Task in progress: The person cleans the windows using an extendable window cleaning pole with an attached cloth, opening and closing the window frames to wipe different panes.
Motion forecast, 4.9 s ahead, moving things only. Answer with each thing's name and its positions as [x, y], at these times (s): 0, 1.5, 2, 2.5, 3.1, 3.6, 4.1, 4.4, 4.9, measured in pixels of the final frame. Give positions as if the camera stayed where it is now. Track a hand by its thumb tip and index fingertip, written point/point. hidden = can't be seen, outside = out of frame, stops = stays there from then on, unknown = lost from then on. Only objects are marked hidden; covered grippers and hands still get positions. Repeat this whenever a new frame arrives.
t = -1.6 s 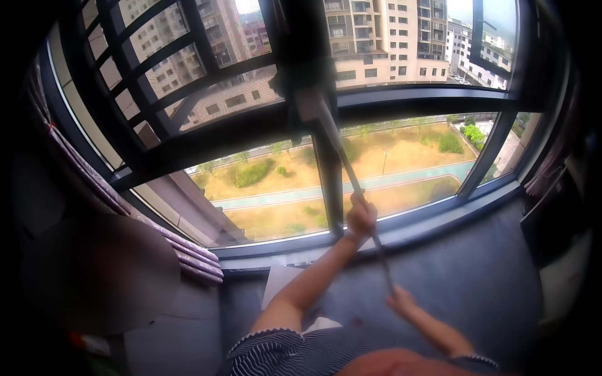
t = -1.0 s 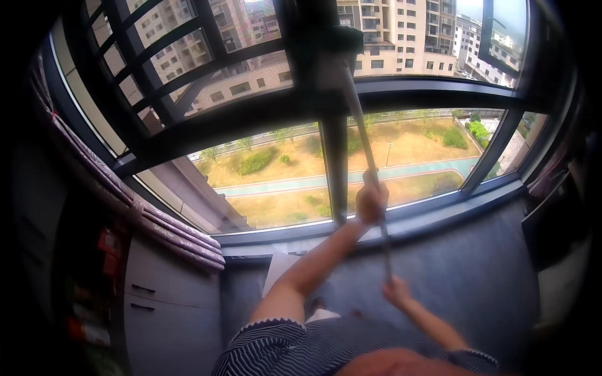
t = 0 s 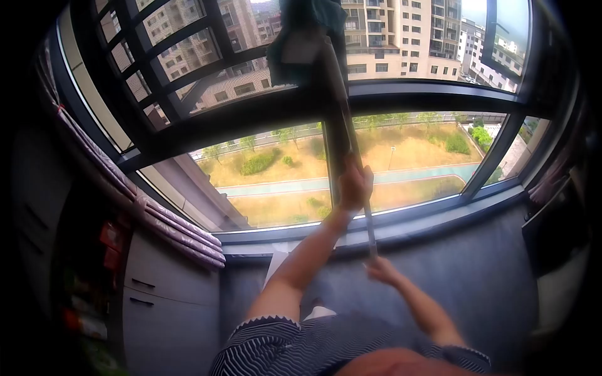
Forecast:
cleaning pole with green cloth: [350, 132] [325, 189] [239, 194] [186, 201] [97, 120] [113, 124] [49, 64] hidden hidden
left hand: [367, 167]/[355, 153] [339, 203]/[327, 193] [243, 204]/[236, 197] [188, 210]/[184, 204] [100, 94]/[98, 91] [119, 124]/[116, 117] [114, 134]/[110, 125] [131, 149]/[124, 139] [135, 150]/[134, 148]
right hand: [368, 269]/[370, 268] [388, 290]/[391, 291] [317, 282]/[321, 281] [240, 292]/[243, 293] [132, 210]/[136, 186] [167, 242]/[160, 224] [85, 106]/[73, 94] [58, 56]/[55, 47] unknown

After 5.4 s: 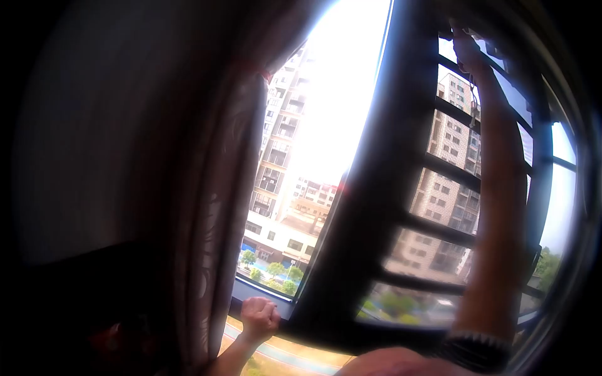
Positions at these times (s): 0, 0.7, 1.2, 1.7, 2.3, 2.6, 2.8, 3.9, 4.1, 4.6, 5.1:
cleaning pole with green cloth: outside outside hidden hidden [448, 25] [457, 103] [431, 216] outside outside outside outside
left hand: [272, 308]/[273, 309] [270, 310]/[271, 307] [270, 308]/[272, 308] [268, 309]/[270, 307] [268, 309]/[270, 308] [269, 309]/[271, 307] [270, 309]/[272, 308] outside [367, 373]/[358, 374] outside outside
right hand: [455, 34]/[451, 26] [424, 16]/[424, 7] [449, 25]/[450, 19] [461, 24]/[456, 7] [460, 54]/[458, 45] [466, 243]/[477, 218] outside/[409, 365] unknown

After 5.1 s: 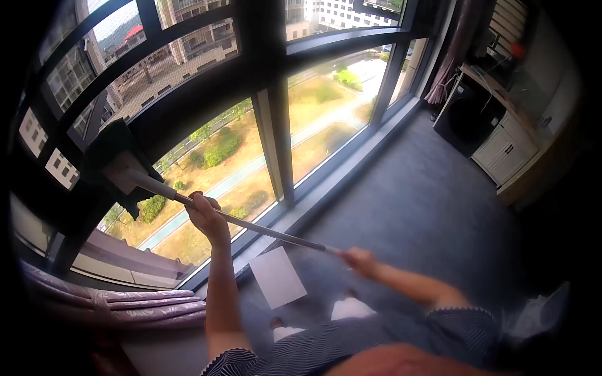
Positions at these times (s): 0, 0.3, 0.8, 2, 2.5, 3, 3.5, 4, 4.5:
cleaning pole with green cloth: [222, 214] [307, 150] [340, 123] [379, 41] [387, 28] [409, 31] [417, 31] [399, 42] [385, 63]
left hand: [196, 195]/[202, 195] [296, 127]/[299, 132] [337, 101]/[338, 103] [352, 27]/[350, 30] [381, 17]/[381, 23] [417, 20]/[418, 26] [423, 24]/[426, 30] [411, 32]/[411, 36] [392, 49]/[392, 54]
right hand: [345, 261]/[336, 252] [400, 219]/[396, 208] [416, 195]/[413, 182] [413, 58]/[413, 54] [421, 40]/[419, 36] [448, 53]/[447, 49] [459, 55]/[457, 52] [433, 61]/[431, 58] [424, 81]/[420, 81]

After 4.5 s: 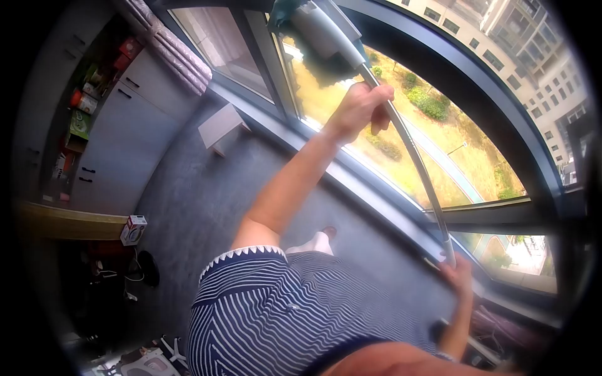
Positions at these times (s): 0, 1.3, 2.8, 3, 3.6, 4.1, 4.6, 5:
cleaning pole with green cloth: [393, 115] [238, 28] [155, 18] [154, 18] [177, 28] [271, 35] [283, 89] [265, 126]
left hand: [391, 88]/[389, 101] [222, 9]/[231, 13] [155, 9]/[160, 10] [157, 10]/[159, 12] [178, 16]/[179, 15] [217, 31]/[219, 24] [270, 81]/[265, 75] [283, 123]/[281, 133]
right hand: [439, 264]/[444, 256] [328, 124]/[336, 117] [154, 29]/[158, 30] [154, 31]/[158, 32] [185, 66]/[201, 61] [274, 289]/[307, 267] [284, 280]/[321, 263] [241, 174]/[257, 172]

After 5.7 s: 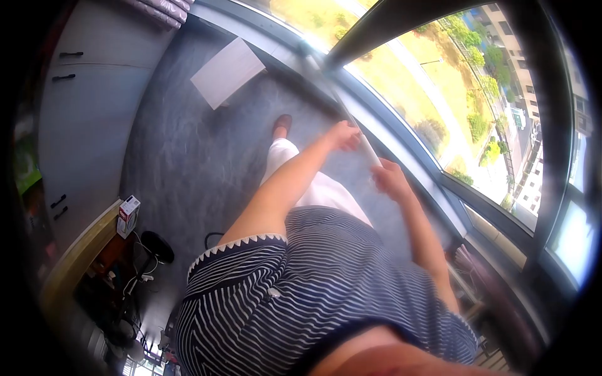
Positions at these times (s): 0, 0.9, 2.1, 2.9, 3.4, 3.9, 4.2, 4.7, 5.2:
cleaning pole with green cloth: [340, 105] [339, 69] [309, 68] [251, 22] outside [252, 3] [286, 38] [347, 91] [323, 69]
left hand: [358, 130]/[357, 130] [263, 122]/[265, 122] [249, 148]/[250, 146] [234, 163]/[235, 162] [231, 159]/[232, 158] [230, 157]/[232, 156] [236, 153]/[237, 153] [256, 165]/[255, 162] [250, 174]/[249, 171]
right hand: [373, 168]/[372, 169] [385, 118]/[388, 107] [355, 88]/[355, 86] [280, 28]/[284, 30] outside [289, 12]/[285, 12] [342, 67]/[340, 62] [389, 125]/[385, 120] [362, 90]/[358, 86]

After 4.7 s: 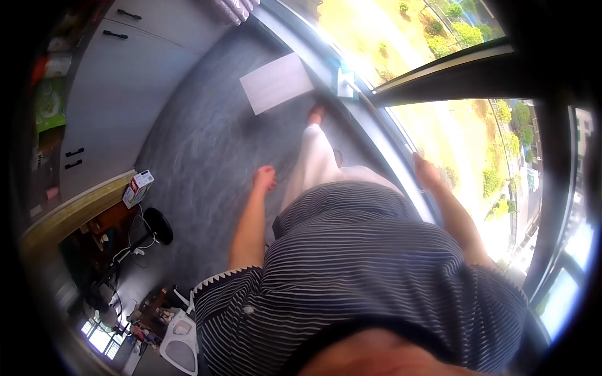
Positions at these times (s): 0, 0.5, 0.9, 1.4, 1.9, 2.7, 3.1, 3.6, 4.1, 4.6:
cleaning pole with green cloth: [381, 116] [360, 88] [344, 69] [350, 93] [364, 90] [345, 77] [356, 93] [304, 27] [276, 6] [337, 72]
left hand: [272, 173]/[272, 169] [264, 180]/[264, 177] [235, 169]/[237, 167] [219, 150]/[221, 150] [231, 150]/[233, 149] [278, 72]/[283, 75] [382, 109]/[383, 119] [324, 40]/[322, 43] [283, 12]/[281, 10] [359, 87]/[339, 76]
right hand: [417, 160]/[415, 154] [397, 117]/[393, 113] [387, 101]/[385, 95] [386, 140]/[386, 132] [413, 126]/[409, 122] [380, 114]/[384, 108] [394, 128]/[395, 118] [331, 36]/[332, 32] [287, 7]/[291, 6] [379, 104]/[381, 101]

